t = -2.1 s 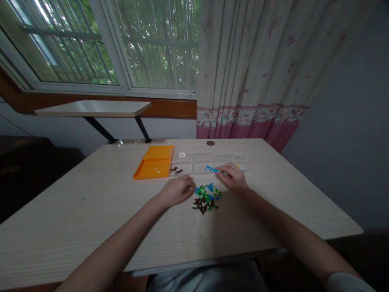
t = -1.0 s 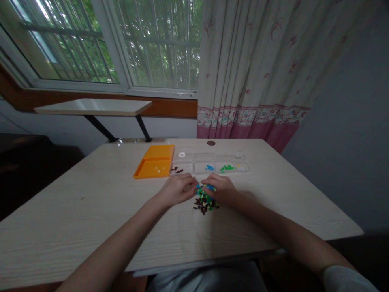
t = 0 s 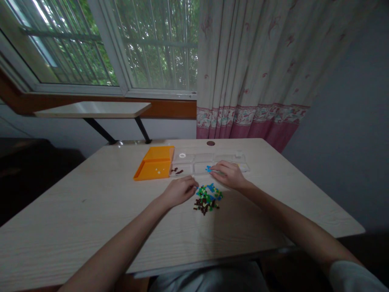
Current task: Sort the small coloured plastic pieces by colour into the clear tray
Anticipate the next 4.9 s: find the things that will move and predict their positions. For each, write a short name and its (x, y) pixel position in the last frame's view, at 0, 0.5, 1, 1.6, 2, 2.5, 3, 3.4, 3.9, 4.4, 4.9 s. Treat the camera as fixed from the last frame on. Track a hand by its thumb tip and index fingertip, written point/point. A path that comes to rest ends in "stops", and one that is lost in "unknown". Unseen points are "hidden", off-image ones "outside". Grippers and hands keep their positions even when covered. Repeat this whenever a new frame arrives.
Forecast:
small blue plastic piece: hidden hidden (200, 187) (208, 172) (210, 171) (211, 170) (211, 164) hidden hidden hidden hidden
small blue plastic piece: hidden hidden hidden hidden hidden hidden hidden hidden (200, 182) (208, 173) (211, 169)
right hand: (212, 173)/(210, 170) (211, 169)/(209, 168) (203, 190)/(202, 188) (210, 175)/(207, 175) (212, 173)/(209, 172) (213, 172)/(210, 171) (214, 165)/(212, 165) (213, 169)/(211, 169) (202, 186)/(200, 184) (210, 174)/(208, 174) (213, 172)/(210, 171)

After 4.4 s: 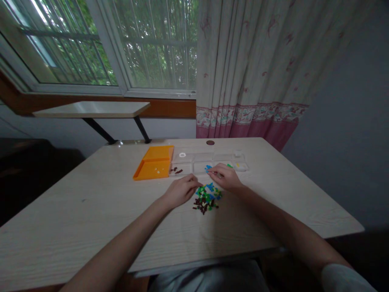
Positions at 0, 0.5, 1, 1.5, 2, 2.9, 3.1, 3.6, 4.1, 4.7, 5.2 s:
small brown plastic piece: hidden hidden hidden hidden hidden (201, 180) (195, 175) (185, 166) (182, 169) hidden hidden
left hand: (195, 188)/(203, 186) (195, 187)/(201, 185) (196, 187)/(199, 187) (195, 187)/(198, 186) (195, 186)/(196, 187) (197, 183)/(199, 182) (192, 178)/(194, 177) (183, 170)/(184, 169) (179, 169)/(180, 168) (200, 185)/(202, 182) (200, 185)/(202, 183)
right hand: (210, 174)/(208, 173) (212, 171)/(209, 170) (214, 168)/(212, 167) (215, 167)/(213, 167) (205, 182)/(203, 182) (205, 181)/(203, 181) (214, 182)/(210, 182) (214, 183)/(212, 183) (213, 181)/(212, 182) (203, 183)/(203, 184) (203, 183)/(203, 185)

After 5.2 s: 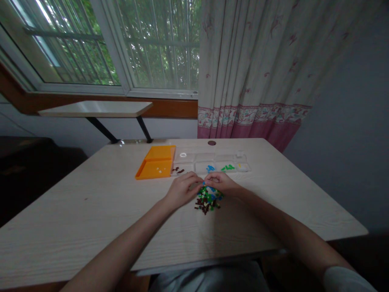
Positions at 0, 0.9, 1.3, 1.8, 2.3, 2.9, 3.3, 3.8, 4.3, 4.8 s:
small blue plastic piece: (204, 182) (192, 170) (186, 167) (183, 166) (196, 167) (198, 171) stops
small blue plastic piece: hidden hidden hidden hidden hidden (206, 180) (205, 178) (213, 170) (212, 166) hidden
left hand: (201, 185)/(204, 183) (190, 174)/(190, 171) (184, 169)/(185, 167) (181, 168)/(181, 167) (195, 167)/(194, 166) (204, 183)/(204, 180) (203, 182)/(204, 180) (201, 185)/(205, 184) (201, 185)/(204, 187) (198, 182)/(202, 184)
right hand: (204, 183)/(205, 185) (209, 186)/(209, 186) (209, 185)/(209, 185) (209, 181)/(210, 180) (209, 181)/(211, 180) (207, 182)/(207, 178) (205, 182)/(205, 180) (214, 172)/(211, 170) (214, 167)/(213, 166) (217, 170)/(214, 169)

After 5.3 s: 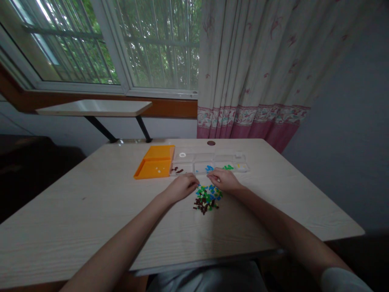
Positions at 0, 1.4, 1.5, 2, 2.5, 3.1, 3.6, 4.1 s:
small blue plastic piece: (199, 185) (210, 165) (210, 166) hidden hidden hidden hidden hidden
small blue plastic piece: hidden hidden hidden hidden (200, 184) (203, 180) (209, 173) (212, 170)
left hand: (197, 185)/(199, 186) (196, 186)/(199, 189) (196, 187)/(199, 189) (197, 187)/(199, 189) (198, 187)/(197, 189) (204, 180)/(201, 185) (200, 185)/(203, 186) (197, 186)/(199, 187)
right hand: (211, 178)/(208, 178) (213, 167)/(212, 167) (213, 167)/(211, 166) (210, 176)/(207, 175) (207, 181)/(205, 181) (205, 182)/(204, 182) (211, 176)/(208, 175) (214, 172)/(211, 171)

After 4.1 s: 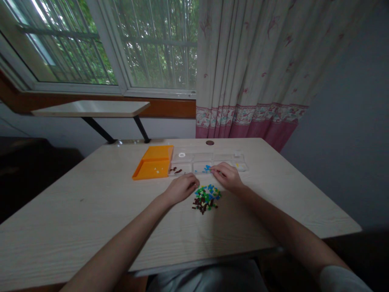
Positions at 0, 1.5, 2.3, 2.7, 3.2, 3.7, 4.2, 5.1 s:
small green plastic piece: hidden (202, 178) (209, 169) (221, 162) (222, 168) hidden hidden hidden
small yellow plastic piece: hidden hidden hidden (198, 184) (195, 184) (196, 183) (202, 181) (210, 169)
left hand: (196, 186)/(198, 187) (202, 180)/(202, 182) (200, 185)/(203, 187) (196, 182)/(199, 184) (194, 184)/(196, 185) (196, 184)/(196, 186) (200, 182)/(201, 183) (196, 185)/(197, 187)
right hand: (213, 172)/(210, 170) (205, 181)/(202, 179) (211, 171)/(208, 169) (223, 162)/(221, 161) (223, 163)/(220, 163) (208, 180)/(205, 180) (205, 183)/(204, 182) (213, 171)/(211, 171)

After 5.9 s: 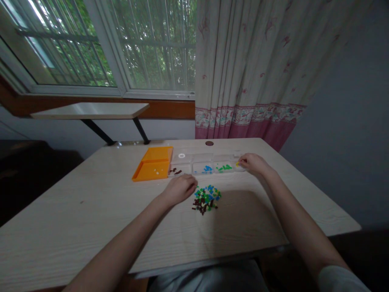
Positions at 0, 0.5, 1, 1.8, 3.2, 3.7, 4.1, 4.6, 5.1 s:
small green plastic piece: hidden (200, 183) (202, 181) (213, 169) hidden hidden hidden hidden hidden
small green plastic piece: hidden hidden hidden hidden (198, 184) (201, 185) (211, 172) (222, 163) (220, 168)
left hand: (196, 186)/(197, 187) (197, 182)/(197, 183) (200, 184)/(200, 185) (194, 187)/(199, 187) (196, 185)/(197, 185) (199, 185)/(201, 186) (200, 194)/(197, 193) (197, 192)/(199, 192) (198, 191)/(201, 192)
right hand: (242, 163)/(240, 163) (220, 171)/(218, 171) (204, 185)/(203, 183) (214, 172)/(212, 171) (207, 183)/(205, 182) (204, 187)/(203, 186) (213, 175)/(211, 174) (225, 164)/(222, 163) (222, 166)/(219, 165)

